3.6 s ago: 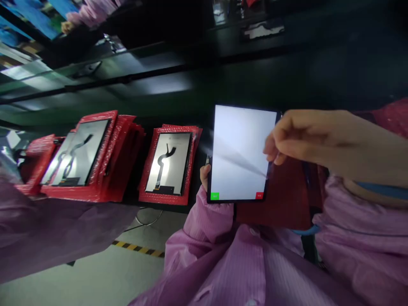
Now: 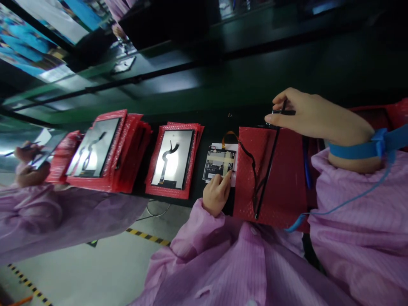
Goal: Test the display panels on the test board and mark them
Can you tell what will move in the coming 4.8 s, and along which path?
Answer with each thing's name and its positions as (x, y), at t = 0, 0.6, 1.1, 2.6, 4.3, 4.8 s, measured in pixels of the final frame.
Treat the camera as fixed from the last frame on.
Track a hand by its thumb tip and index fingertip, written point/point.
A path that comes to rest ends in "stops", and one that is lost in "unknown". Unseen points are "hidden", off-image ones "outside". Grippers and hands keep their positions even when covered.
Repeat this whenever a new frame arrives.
display panel with black flex cable: (270, 160) (289, 166) (269, 168) (265, 167) (200, 161) (175, 160)
red bubble-wrap sleeve: (270, 178) (270, 178) (270, 178) (270, 178) (198, 166) (175, 167)
left hand: (228, 181)/(231, 172) (243, 196)/(244, 179) (236, 190)/(244, 175) (236, 157)/(235, 164) (180, 171)/(178, 174) unknown
right hand: (264, 119)/(270, 106) (301, 125)/(304, 101) (284, 135)/(288, 120) (241, 160)/(241, 164) (271, 133)/(267, 135) (256, 172)/(250, 168)

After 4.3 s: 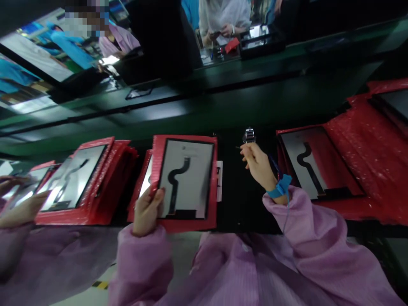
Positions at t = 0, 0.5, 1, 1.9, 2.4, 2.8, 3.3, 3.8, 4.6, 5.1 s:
display panel with black flex cable: (186, 179) (161, 180) stops
red bubble-wrap sleeve: (184, 184) (160, 186) stops
display panel with black flex cable: (319, 162) (319, 162) (319, 162) (246, 180) stops
red bubble-wrap sleeve: (321, 170) (321, 170) (321, 170) (248, 193) (250, 193) (249, 188) (247, 187) stops
orange test ribbon cable: (212, 152) (212, 152) (212, 152) (212, 152) (212, 152) (212, 152) (212, 152) (207, 149) (209, 159) (209, 160)
right hand: (243, 149)/(241, 151) (237, 184)/(232, 180) (310, 209)/(313, 206) (284, 212)/(284, 195) (272, 202)/(274, 184) (270, 203)/(272, 186) (255, 203)/(256, 184) (234, 193)/(239, 165) (232, 184)/(236, 157) (235, 187)/(235, 163)

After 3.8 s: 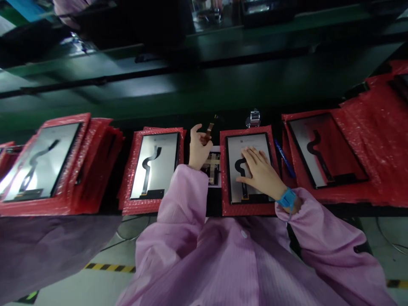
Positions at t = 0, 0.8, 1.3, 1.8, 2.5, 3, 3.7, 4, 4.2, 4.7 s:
orange test ribbon cable: (208, 133) (214, 142) (214, 144) (217, 147) (225, 157) (225, 158) (225, 157) (225, 158) (226, 158) (216, 152)
left hand: (211, 141)/(203, 125) (220, 140)/(223, 142) (220, 142)/(221, 148) (221, 145)/(219, 154) (226, 157)/(225, 161) (227, 158)/(226, 163) (228, 157)/(226, 163) (231, 157)/(226, 163) (232, 157)/(227, 163) (211, 154)/(213, 154)
right hand: (237, 179)/(242, 151) (237, 170)/(241, 142) (238, 173)/(239, 149) (243, 158)/(243, 139) (236, 160)/(238, 167) (235, 159)/(237, 165) (234, 159)/(236, 165) (234, 160)/(235, 165) (234, 160)/(235, 166) (235, 161)/(233, 163)

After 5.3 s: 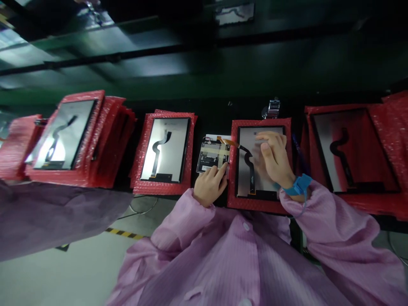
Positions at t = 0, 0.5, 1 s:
left hand: (224, 174)/(226, 163) (245, 192)/(247, 173) (237, 181)/(238, 171)
right hand: (265, 143)/(256, 139) (277, 185)/(285, 170) (277, 200)/(282, 174)

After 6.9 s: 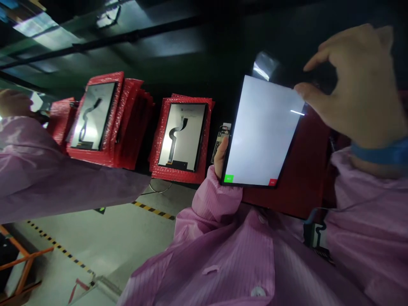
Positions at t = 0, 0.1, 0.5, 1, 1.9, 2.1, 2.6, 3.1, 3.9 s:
display panel with black flex cable: hidden hidden (287, 151) (292, 145) (324, 157) (332, 153) (284, 150) stops
right hand: (297, 87)/(299, 74) (295, 77)/(301, 54) (294, 90)/(304, 77) (296, 95)/(307, 79) (362, 109)/(384, 61) (383, 103)/outside (319, 117)/(320, 104) (263, 138)/(265, 148) (260, 143)/(259, 148)

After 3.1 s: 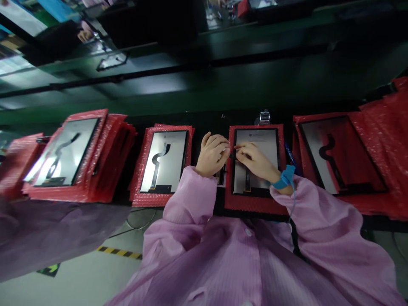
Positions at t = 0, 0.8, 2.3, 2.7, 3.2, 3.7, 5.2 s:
display panel with black flex cable: (256, 162) (256, 162) (236, 176) (161, 159) stops
red bubble-wrap sleeve: (256, 168) (256, 168) (235, 180) (161, 168) stops
display panel with black flex cable: (341, 155) (341, 155) (341, 155) (341, 155) (341, 155) (341, 155) (261, 177)
red bubble-wrap sleeve: (343, 162) (343, 162) (343, 162) (343, 162) (343, 162) (343, 162) (263, 184)
left hand: (228, 147)/(231, 148) (232, 154)/(232, 160) (215, 189)/(209, 179) (149, 171)/(141, 170) (148, 183)/(133, 173) (233, 204)/(236, 192) (251, 198)/(248, 191)
right hand: (236, 154)/(239, 162) (235, 158)/(234, 163) (285, 121)/(280, 119) (260, 130)/(267, 109) (259, 124)/(262, 109) (291, 170)/(299, 153) (284, 190)/(280, 175)

